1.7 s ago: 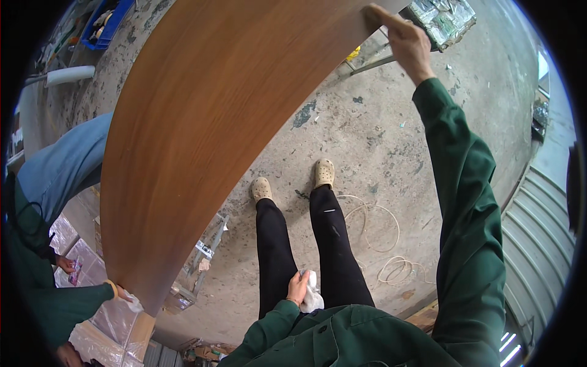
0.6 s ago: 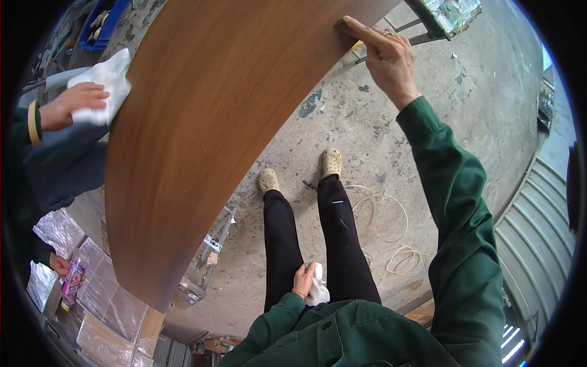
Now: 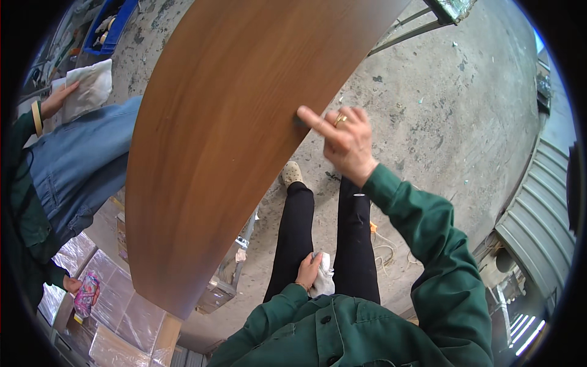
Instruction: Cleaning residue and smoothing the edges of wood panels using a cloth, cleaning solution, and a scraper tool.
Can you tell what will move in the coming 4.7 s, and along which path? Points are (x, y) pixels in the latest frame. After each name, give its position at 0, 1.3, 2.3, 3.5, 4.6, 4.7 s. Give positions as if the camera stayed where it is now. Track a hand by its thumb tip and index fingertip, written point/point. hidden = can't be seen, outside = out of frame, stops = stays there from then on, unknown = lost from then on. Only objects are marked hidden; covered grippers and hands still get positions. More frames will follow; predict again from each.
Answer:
white cloth: (323, 277) (291, 311) (269, 329) (250, 334) stops
small metal scraper blade: (302, 119) (221, 235) (204, 267) (185, 312) (203, 318) (202, 317)
left hand: (320, 254)/(322, 257) (285, 295)/(287, 296) (265, 315)/(270, 316) (245, 322)/(248, 322) stops
right hand: (332, 131)/(303, 110) (246, 237)/(217, 233) (218, 270)/(200, 269) (197, 314)/(183, 313) (202, 319)/(203, 318) (195, 317)/(197, 314)

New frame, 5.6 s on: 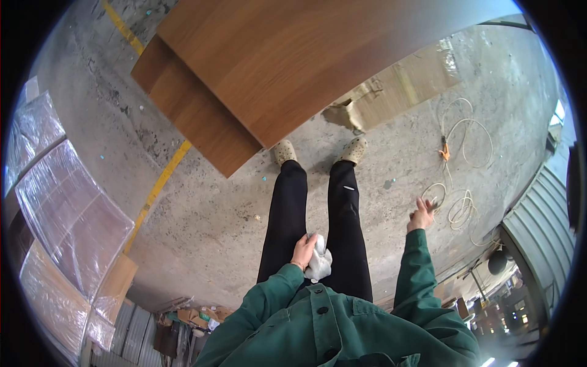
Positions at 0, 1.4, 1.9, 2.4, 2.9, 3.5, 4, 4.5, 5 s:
white cloth: (318, 261) (382, 229) (456, 102) (469, 32) (466, 30) (439, 64) (239, 195) (193, 96) (197, 125)
small metal scraper blade: (434, 203) (480, 28) (495, 25) (501, 19) (494, 28) (483, 102) (404, 115) (367, 110) (352, 137)
long brown wood panel: (367, 23) (367, 23) (367, 23) (367, 23) (367, 23) (367, 23) (367, 23) outside (410, 17)
left hand: (315, 234)/(318, 237) (379, 200)/(378, 203) (450, 78)/(445, 84) (470, 7)/(464, 3) (457, 7)/(453, 2) (455, 52)/(432, 44) (224, 147)/(226, 133) (213, 30)/(181, 22) (228, 57)/(203, 45)
right hand: (420, 196)/(424, 197) (467, 19)/(467, 24) (486, 18)/(485, 20) (498, 14)/(494, 14) (492, 21)/(486, 20) (479, 99)/(472, 99) (408, 111)/(400, 112) (344, 106)/(342, 107) (334, 124)/(338, 127)

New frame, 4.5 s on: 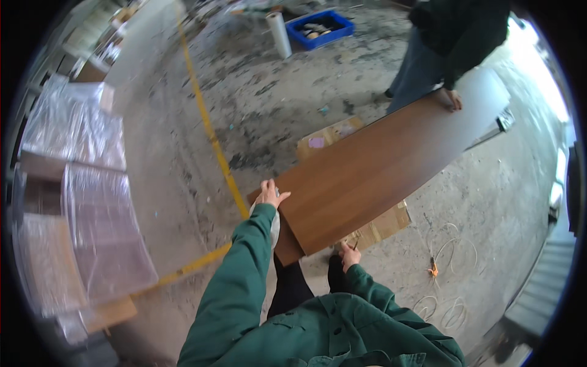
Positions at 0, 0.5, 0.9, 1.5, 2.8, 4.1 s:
white cloth: (273, 225) (271, 239) (271, 243) (253, 219) (262, 226) (277, 218)
small metal scraper blade: (356, 244) (348, 259) (360, 274) hidden (352, 322) (358, 216)
long brown wood panel: (399, 156) (399, 173) (410, 178) (406, 143) (406, 152) (406, 163)
left hand: (289, 195)/(272, 181) (294, 211)/(280, 198) (300, 232)/(289, 211) (283, 240)/(289, 219) (288, 206)/(280, 200) (320, 217)/(314, 212)
right hand: (344, 242)/(344, 243) (339, 251)/(341, 253) (350, 267)/(351, 271) (306, 210)/(314, 211) (344, 315)/(342, 316) (357, 217)/(355, 216)

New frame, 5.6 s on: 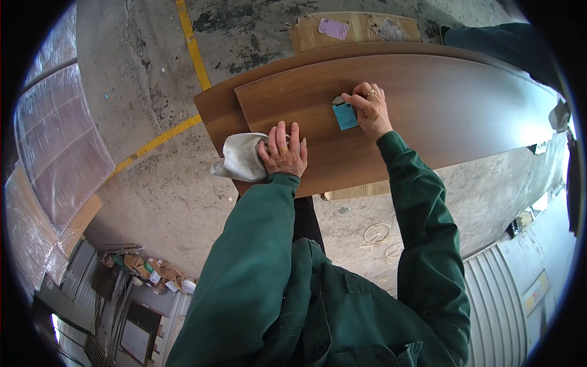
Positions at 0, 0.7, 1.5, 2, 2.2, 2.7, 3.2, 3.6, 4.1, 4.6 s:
small metal scraper blade: (339, 100) (361, 94) (353, 110) (355, 131) (361, 146) (365, 169) (366, 186) (367, 197) (375, 195) hidden
blue sticker label: (346, 116) (346, 116) (346, 116) (346, 123) (350, 133) (388, 173) (366, 197) (360, 189) stops
right hand: (359, 103)/(346, 97) (366, 100)/(365, 91) (360, 110)/(355, 106) (364, 132)/(357, 125) (367, 143)/(361, 137) (389, 178)/(393, 181) (364, 195)/(368, 203) (356, 188)/(366, 196) (360, 186)/(376, 191) (347, 196)/(355, 202)

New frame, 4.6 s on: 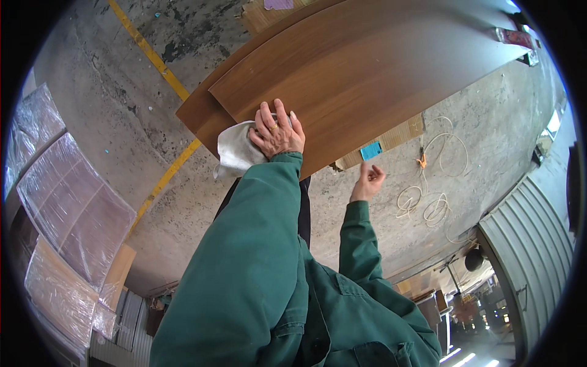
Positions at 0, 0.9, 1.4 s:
right hand: (363, 161)/(373, 166) (364, 154)/(366, 155) (396, 122)/(394, 126)

